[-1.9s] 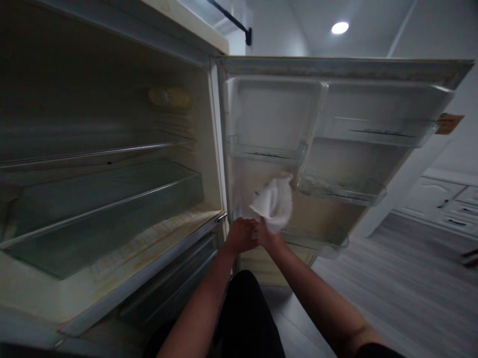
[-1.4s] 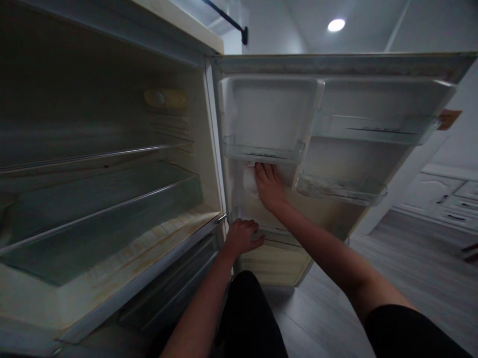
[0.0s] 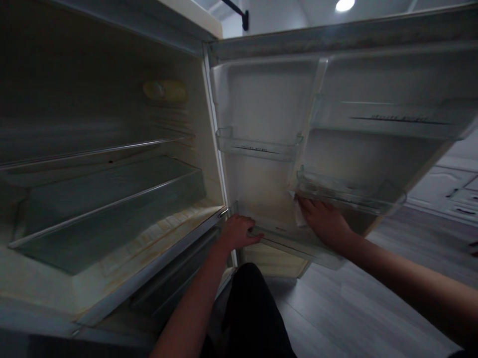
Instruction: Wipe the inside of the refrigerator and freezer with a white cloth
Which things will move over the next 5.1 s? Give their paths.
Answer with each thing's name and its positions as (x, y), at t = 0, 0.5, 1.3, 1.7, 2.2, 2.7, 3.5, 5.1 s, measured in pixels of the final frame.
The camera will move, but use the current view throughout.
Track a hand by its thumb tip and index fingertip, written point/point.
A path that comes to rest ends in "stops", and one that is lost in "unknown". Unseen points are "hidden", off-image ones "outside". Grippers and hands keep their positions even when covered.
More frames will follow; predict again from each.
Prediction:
white cloth: (299, 211) (325, 212) (244, 185) (299, 203) (302, 209) (245, 197) (309, 200) hidden
left hand: (262, 236)/(250, 233) (263, 234)/(254, 232) (270, 225)/(261, 227) (266, 230)/(256, 231) (267, 230)/(257, 231) (267, 228)/(256, 230) (275, 223)/(264, 224) (274, 222)/(265, 221)
right hand: (312, 212)/(300, 203) (327, 215)/(325, 201) (252, 194)/(242, 190) (316, 201)/(299, 201) (315, 211)/(295, 205) (256, 206)/(246, 199) (316, 197)/(309, 194) (255, 219)/(248, 219)

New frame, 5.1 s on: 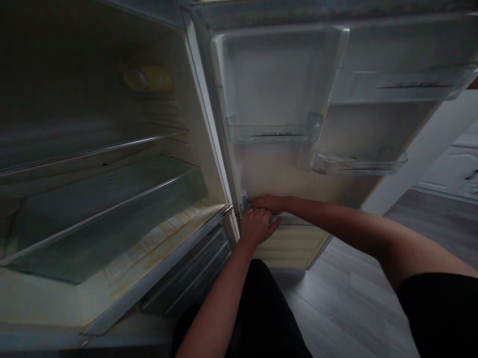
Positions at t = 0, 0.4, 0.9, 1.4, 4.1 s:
white cloth: hidden (305, 210) (296, 210) (259, 240) (275, 266)
refrigerator door with clear shelves: (325, 124) (323, 124) (322, 124) (312, 128) (312, 128)
left hand: (281, 219)/(271, 218) (282, 220)/(270, 220) (287, 225)/(278, 209) (253, 227)/(256, 229) (280, 299)/(288, 279)
right hand: (260, 215)/(253, 216) (314, 215)/(303, 217) (302, 213)/(299, 204) (276, 244)/(273, 237) unknown

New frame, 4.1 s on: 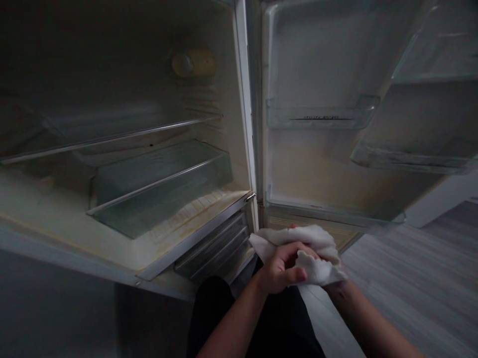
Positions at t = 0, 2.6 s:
white cloth: (302, 251) (297, 214)
left hand: (308, 280)/(314, 265) (297, 260)/(297, 250)

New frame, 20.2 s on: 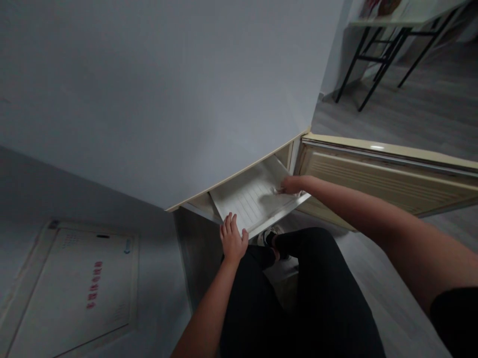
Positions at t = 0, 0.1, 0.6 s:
white cloth: (279, 189) (273, 188) (270, 174)
right hand: (281, 192)/(282, 192) (282, 191)/(282, 192) (276, 178)/(269, 174)

